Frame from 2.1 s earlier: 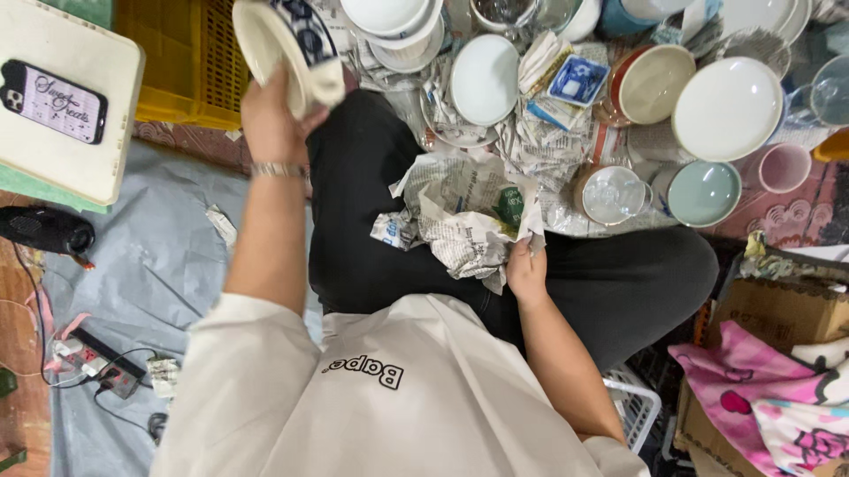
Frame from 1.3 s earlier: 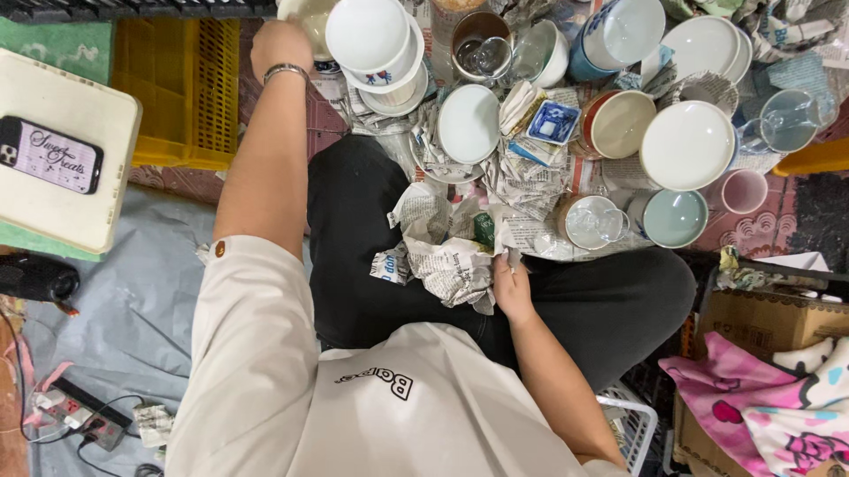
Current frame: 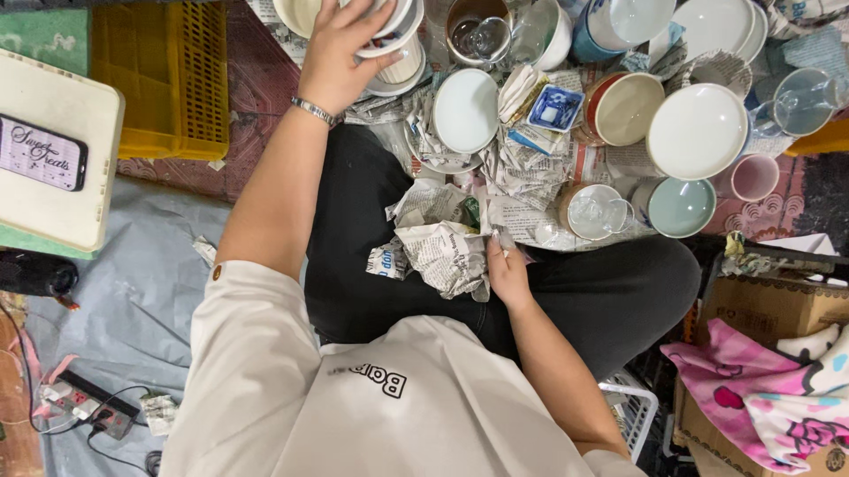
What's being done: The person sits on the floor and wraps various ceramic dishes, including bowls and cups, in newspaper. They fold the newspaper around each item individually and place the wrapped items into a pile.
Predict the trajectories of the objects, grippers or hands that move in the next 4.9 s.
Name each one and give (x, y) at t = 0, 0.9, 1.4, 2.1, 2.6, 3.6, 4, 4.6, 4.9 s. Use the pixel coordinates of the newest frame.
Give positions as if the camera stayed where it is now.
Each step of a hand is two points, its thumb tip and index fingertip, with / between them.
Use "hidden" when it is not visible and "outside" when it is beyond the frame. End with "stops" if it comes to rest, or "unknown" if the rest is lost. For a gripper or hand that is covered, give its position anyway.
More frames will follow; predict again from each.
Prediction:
stack of small white dishes: (385, 20) (354, 26) outside (321, 7) outside outside outside hidden hidden
newspaper sheet with green and yellow print: (446, 238) (445, 239) (443, 239) (442, 237) (438, 240) (445, 235) (466, 241) (472, 259) (493, 265)
left hand: (397, 57)/(391, 3) (357, 56)/(350, 23) (332, 31)/outside (328, 53)/(309, 6) (329, 40)/outside (321, 43)/outside (417, 224)/(413, 168) (414, 266)/(429, 226) (486, 326)/(527, 277)
right hand: (491, 240)/(484, 254) (491, 237)/(482, 236) (491, 235)/(483, 242) (489, 233)/(483, 246) (487, 236)/(481, 251) (490, 236)/(480, 248) (519, 238)/(504, 239) (534, 227)/(510, 214) (512, 237)/(492, 215)

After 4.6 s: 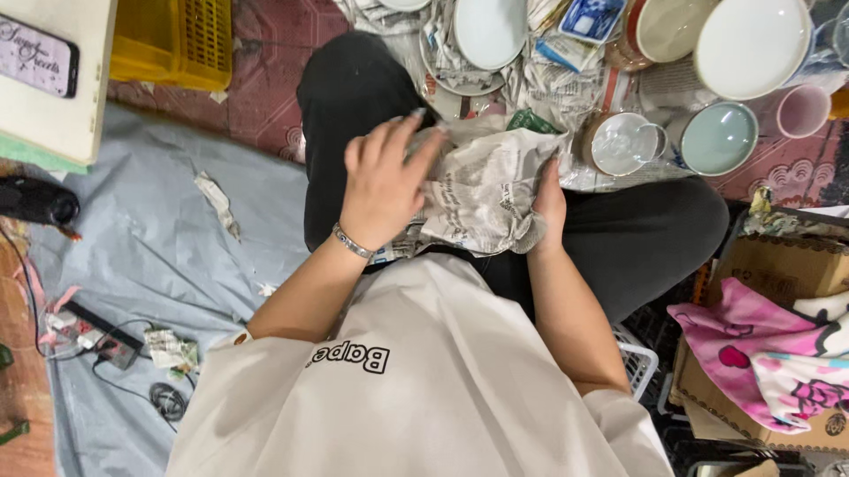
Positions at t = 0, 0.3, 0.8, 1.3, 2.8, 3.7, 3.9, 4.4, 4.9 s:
newspaper sheet with green and yellow print: (484, 188) (507, 196) (432, 183) (440, 175) (415, 168) (372, 188) (369, 187) (354, 183) (360, 193)
left hand: (421, 187)/(441, 138) (496, 256)/(545, 200) (444, 230)/(424, 173) (477, 230)/(467, 205) (424, 242)/(413, 207) (396, 221)/(385, 166) (369, 219)/(356, 156) (370, 207)/(371, 172) (411, 195)/(401, 145)
right hand: (552, 160)/(527, 148) (529, 170)/(508, 149) (511, 172)/(488, 165) (494, 179)/(503, 161) (502, 143)/(493, 134) (418, 236)/(376, 237) (420, 236)/(376, 235) (406, 248)/(378, 242) (421, 231)/(398, 222)

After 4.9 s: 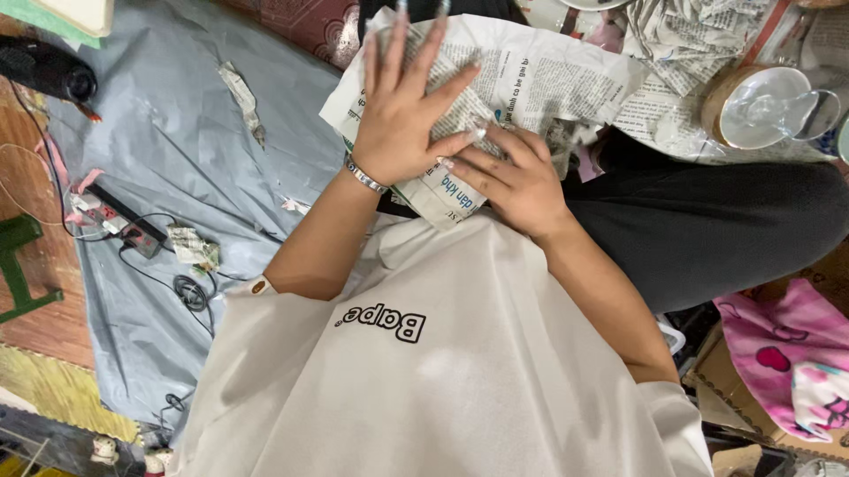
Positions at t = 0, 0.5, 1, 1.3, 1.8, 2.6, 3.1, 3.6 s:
newspaper sheet with green and yellow print: (414, 122) (420, 124) (415, 120) (441, 126) (460, 135) (430, 111) (430, 106) (446, 107)
left hand: (475, 134)/(476, 67) (470, 157)/(462, 49) (456, 161)/(457, 50) (454, 150)/(438, 34) (461, 166)/(477, 42) (372, 99)/(384, 57) (469, 148)/(462, 83) (426, 151)/(422, 88)
right hand: (476, 178)/(454, 164) (516, 156)/(516, 129) (486, 138)/(490, 121) (508, 157)/(512, 167) (535, 142)/(498, 122) (481, 116)/(492, 119) (476, 111)/(487, 116) (486, 98)/(502, 120)

